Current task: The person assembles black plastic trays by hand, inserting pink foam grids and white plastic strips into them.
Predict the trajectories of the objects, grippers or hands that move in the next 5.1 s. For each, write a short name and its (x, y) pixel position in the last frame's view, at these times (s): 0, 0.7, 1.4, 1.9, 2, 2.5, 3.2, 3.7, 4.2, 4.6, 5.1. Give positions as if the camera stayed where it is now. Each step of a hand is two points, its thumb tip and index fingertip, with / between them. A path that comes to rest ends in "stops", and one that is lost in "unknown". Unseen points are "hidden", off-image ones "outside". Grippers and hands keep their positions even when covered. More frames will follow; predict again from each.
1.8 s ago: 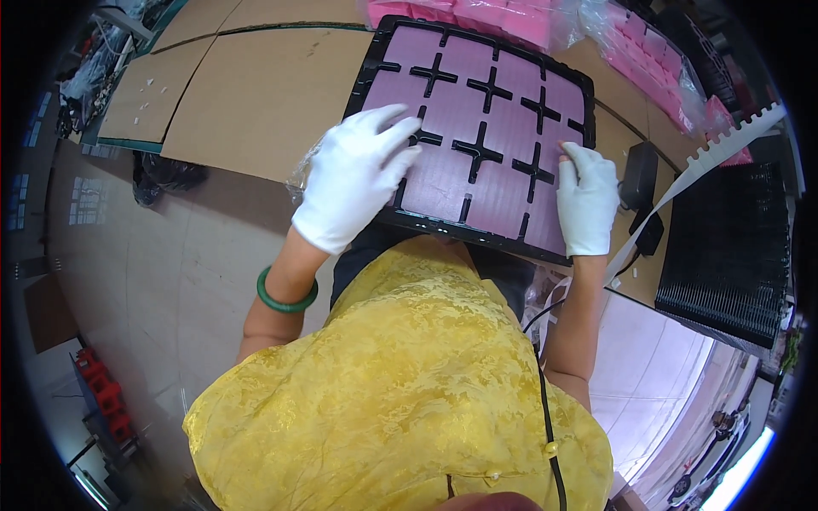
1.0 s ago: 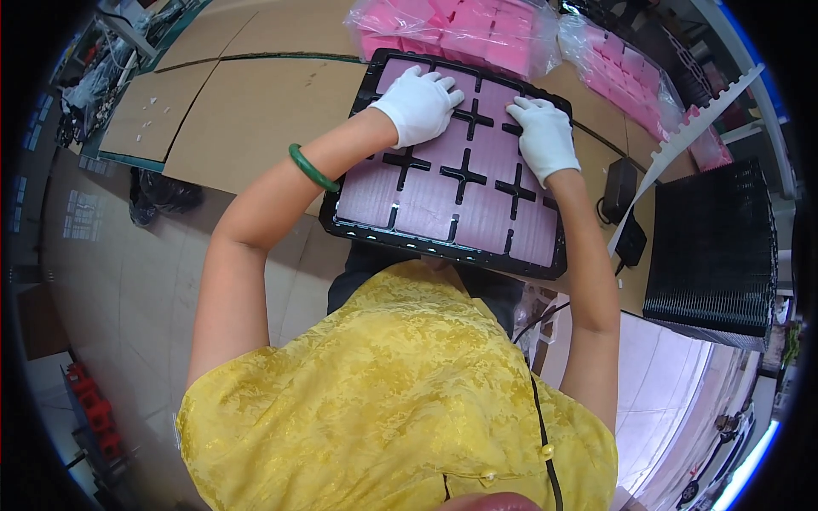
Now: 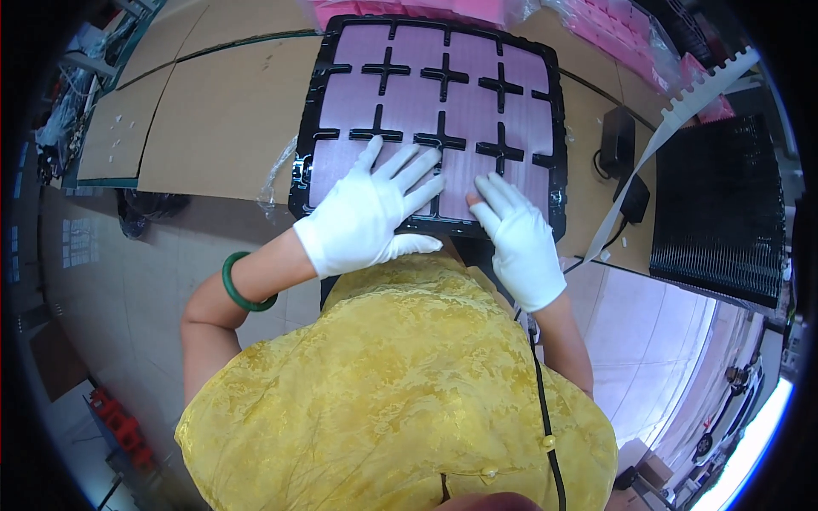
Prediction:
black tray with pink foam grid: (437, 118) (437, 118) (437, 118) (437, 118) (437, 118) (437, 118) (437, 118) (444, 105) outside (746, 112) (786, 243)
long white notched sticker strip: (670, 125) (670, 125) (670, 125) (670, 125) (670, 125) (670, 125) (670, 125) (670, 125) (670, 125) outside (761, 146)
left hand: (435, 247)/(436, 172) (479, 179)/(478, 129) (491, 163)/(491, 132) (415, 65)/(399, 42) (407, 65)/(389, 40) (384, 123)/(353, 66) (309, 156)/(280, 132) (295, 144)/(287, 122) (309, 18)/outside (643, 14)/(646, 13) (786, 217)/(775, 202)
right hand: (503, 226)/(477, 195) (557, 147)/(537, 128) (550, 142)/(531, 125) (541, 81)/(520, 62) (537, 82)/(516, 64) (536, 117)/(524, 85) (565, 220)/(583, 197) (551, 215)/(568, 194) (576, 285)/(665, 322) (543, 339)/(561, 315) (679, 346)/(689, 341)

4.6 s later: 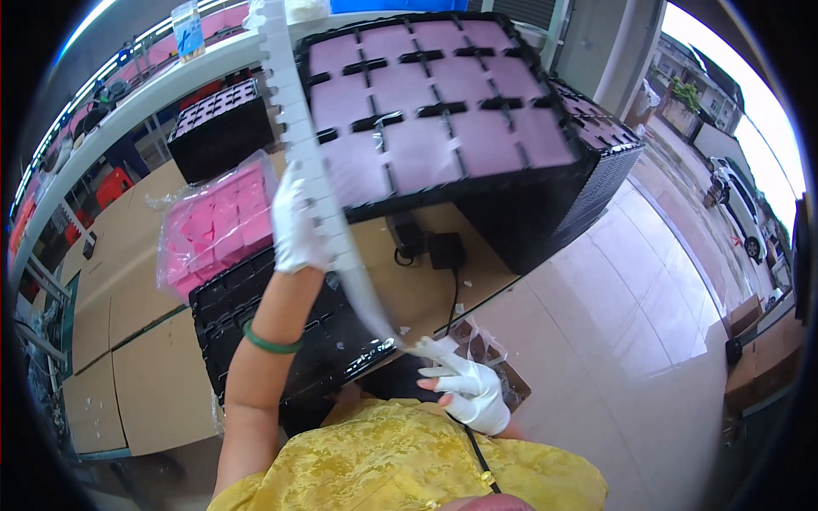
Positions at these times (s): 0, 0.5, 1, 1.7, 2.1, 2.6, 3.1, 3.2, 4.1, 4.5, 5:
black tray with pink foam grid: (432, 102) (563, 110) (547, 99) (530, 89) (519, 90) hidden hidden hidden hidden hidden hidden
long white notched sticker strip: (304, 160) (498, 87) (344, 126) (308, 193) (342, 192) (371, 194) (409, 164) (452, 172) (507, 203) (476, 181) (408, 157)
small white adhesive tab: hidden hidden hidden hidden hidden hidden hidden (337, 262) (322, 243) (323, 242) (308, 249)
left hand: (299, 163)/(307, 153) (530, 103)/(522, 107) (371, 202)/(399, 201) (282, 300)/(335, 302) (299, 313)/(342, 301) (323, 335)/(345, 346) (329, 340)/(353, 350) (340, 349)/(363, 358) (360, 364)/(385, 376) (346, 355)/(370, 365) (311, 355)/(327, 372)
right hand: (431, 406)/(424, 382) (557, 296)/(560, 283) (552, 123)/(554, 115) (558, 115)/(575, 126) (536, 142)/(545, 124) (316, 284)/(300, 286) (322, 266)/(330, 266) (323, 249)/(329, 252) (321, 239)/(324, 234) (326, 238)/(325, 225) (296, 321)/(293, 324)

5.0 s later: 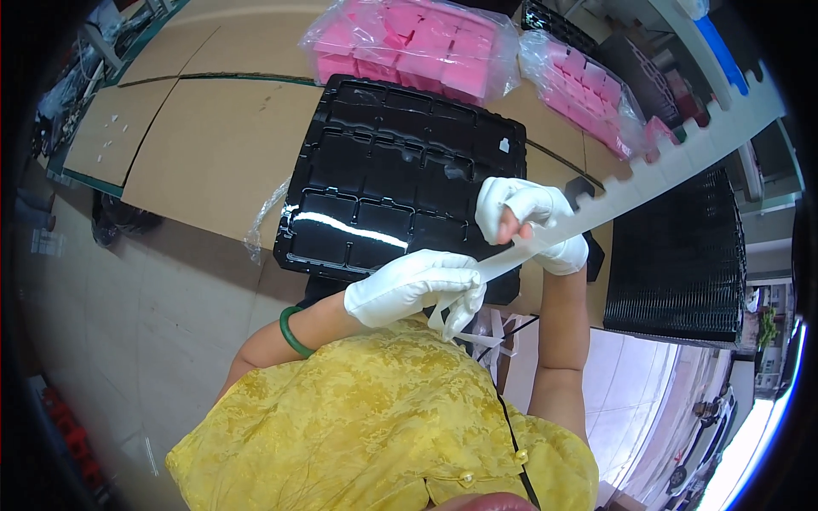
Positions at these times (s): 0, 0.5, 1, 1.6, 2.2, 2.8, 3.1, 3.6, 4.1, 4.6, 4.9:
long white notched sticker strip: (652, 181) (606, 158) (590, 200) (574, 186) (589, 151) (585, 279) (559, 251) (555, 247) (565, 251) (569, 252) (572, 259)
small white adhesive tab: hidden hidden hidden hidden (459, 198) (306, 231) (299, 234) stops
left hand: (477, 276)/(470, 301) (428, 271)/(430, 298) (404, 281)/(414, 310) (396, 268)/(405, 294) (396, 247)/(404, 276) (407, 336)/(413, 355) (389, 323)/(398, 346) (389, 322)/(399, 347) (395, 325)/(404, 349) (397, 330)/(408, 351) (398, 334)/(408, 355)
right hand: (510, 241)/(489, 231) (431, 129)/(428, 135) (357, 98)/(364, 98) (374, 90)/(380, 80) (463, 182)/(454, 173) (341, 215)/(344, 209) (328, 218)/(334, 209) (329, 221)/(335, 210) (330, 221)/(330, 216) (331, 226)/(334, 223) (325, 213)/(328, 210)

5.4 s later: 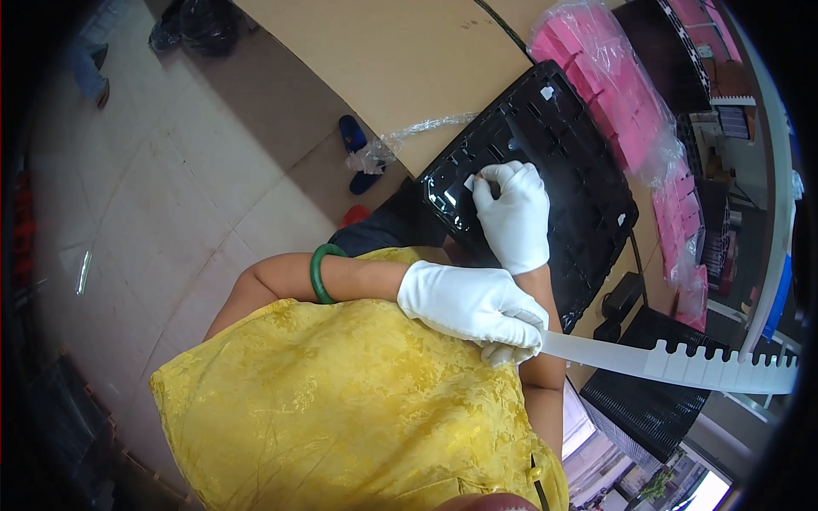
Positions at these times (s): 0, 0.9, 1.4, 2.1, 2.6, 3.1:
long white notched sticker strip: (684, 368) (633, 275) (660, 322) (632, 259) (632, 271) (631, 285)
small white adhesive tab: (470, 183) (504, 200) stops
small white adhesive tab: hidden hidden (633, 331) (560, 305) (560, 299) (559, 296)
left hand: (533, 341)/(517, 359) (556, 290)/(542, 305) (547, 336)/(524, 348) (551, 279)/(534, 299) (549, 290)/(531, 308) (549, 301)/(532, 318)
right hand: (478, 182)/(482, 182) (504, 385)/(509, 382) (630, 332)/(624, 307) (572, 305)/(571, 305) (568, 296)/(572, 296) (567, 293)/(572, 296)

